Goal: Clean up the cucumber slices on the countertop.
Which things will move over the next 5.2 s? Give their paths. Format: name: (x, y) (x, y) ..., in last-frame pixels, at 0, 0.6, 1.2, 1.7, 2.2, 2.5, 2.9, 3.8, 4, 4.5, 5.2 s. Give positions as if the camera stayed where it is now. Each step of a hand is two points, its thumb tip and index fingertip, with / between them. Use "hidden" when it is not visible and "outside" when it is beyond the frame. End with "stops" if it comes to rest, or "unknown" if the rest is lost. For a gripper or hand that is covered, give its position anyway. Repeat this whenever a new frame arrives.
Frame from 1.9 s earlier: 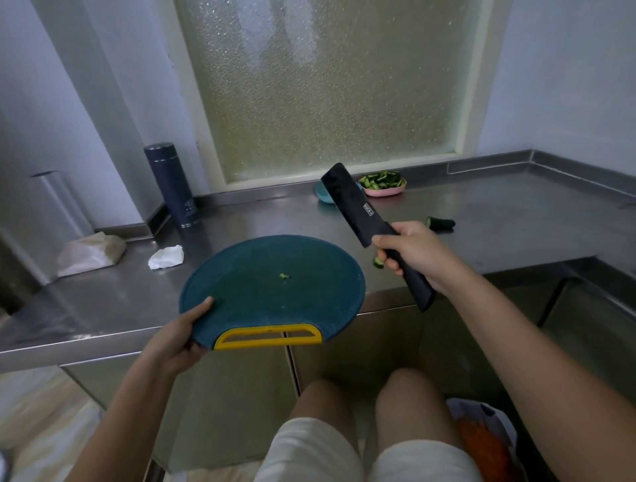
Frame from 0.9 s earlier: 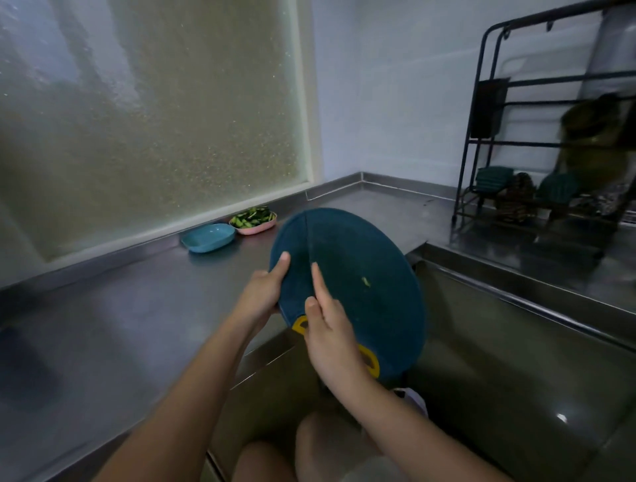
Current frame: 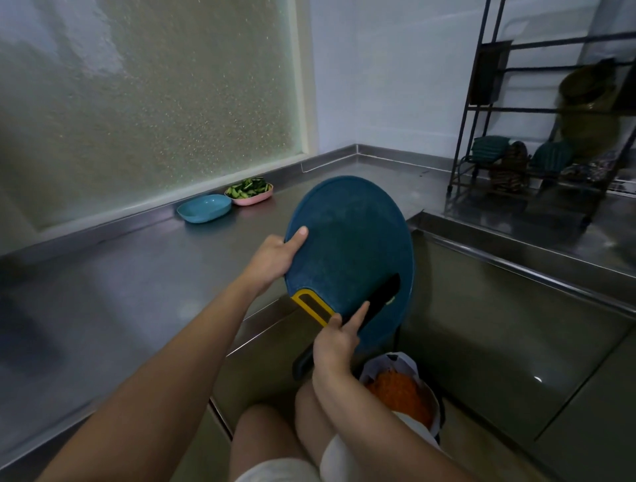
teal cutting board with yellow handle: (350, 260) (371, 257) (378, 256) (373, 253) (332, 225) (269, 229) (175, 266) (162, 286) (167, 285) (158, 288) (158, 288)
black kitchen knife: (366, 310) (359, 350) (357, 350) (389, 322) (420, 295) (402, 248) (320, 205) (286, 218) (292, 218) (348, 208) (350, 193)
left hand: (308, 227)/(304, 257) (342, 232)/(327, 260) (351, 226)/(331, 251) (345, 223)/(330, 248) (275, 192)/(285, 206) (188, 232)/(199, 236) (85, 289)/(99, 295) (99, 318)/(47, 337) (113, 303)/(87, 318) (280, 269)/(267, 260) (323, 235)/(313, 219)
right hand: (339, 313)/(365, 299) (384, 330)/(403, 324) (388, 315)/(404, 307) (399, 325)/(412, 317) (404, 307)/(420, 290) (384, 282)/(396, 251) (319, 234)/(318, 203) (287, 233)/(285, 214) (292, 233)/(291, 216) (362, 221)/(349, 203) (360, 200)/(346, 191)

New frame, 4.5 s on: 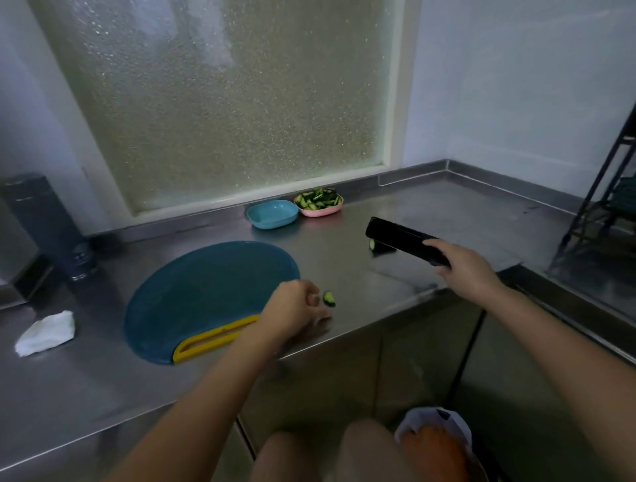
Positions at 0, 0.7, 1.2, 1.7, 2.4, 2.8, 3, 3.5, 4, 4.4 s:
black kitchen knife: (422, 248) (428, 224) (385, 237) (411, 252) (416, 251) (426, 259) (423, 253) (432, 262) (444, 263) (421, 273)
dark green cucumber end piece: (381, 246) (381, 246) (388, 252) (416, 281) (443, 294) (446, 423) stops
small cucumber slice: (329, 298) (329, 298) (329, 298) (329, 298) (329, 298) (329, 298) (329, 298) (409, 291) (413, 299) (423, 297)
left hand: (330, 308)/(319, 292) (386, 274)/(379, 251) (366, 284)/(348, 261) (372, 282)/(353, 283) (376, 273)/(372, 273) (378, 275)/(381, 276) (370, 271)/(371, 274) (361, 273)/(361, 275) (373, 287)/(379, 278) (356, 282)/(363, 280)
right hand: (437, 268)/(424, 243) (439, 235)/(424, 221) (408, 244)/(386, 236) (435, 257)/(411, 250) (441, 258)/(417, 247) (452, 271)/(429, 253) (449, 264)/(424, 249) (463, 265)/(437, 261) (472, 268)/(446, 260) (454, 267)/(426, 267)

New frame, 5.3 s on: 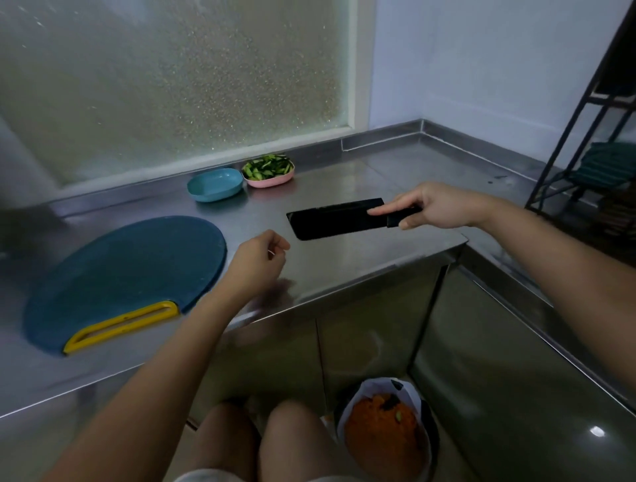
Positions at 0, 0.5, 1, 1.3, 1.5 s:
black kitchen knife: (360, 217) (220, 204) (153, 241) (156, 246) (157, 247)
left hand: (280, 250)/(289, 246) (140, 279)/(124, 262) (111, 299)/(96, 280) (103, 295)/(96, 292) (99, 293)/(92, 296)
right hand: (398, 229)/(367, 212) (252, 209)/(218, 186) (180, 245)/(157, 230) (182, 251)/(165, 240) (181, 251)/(172, 243)

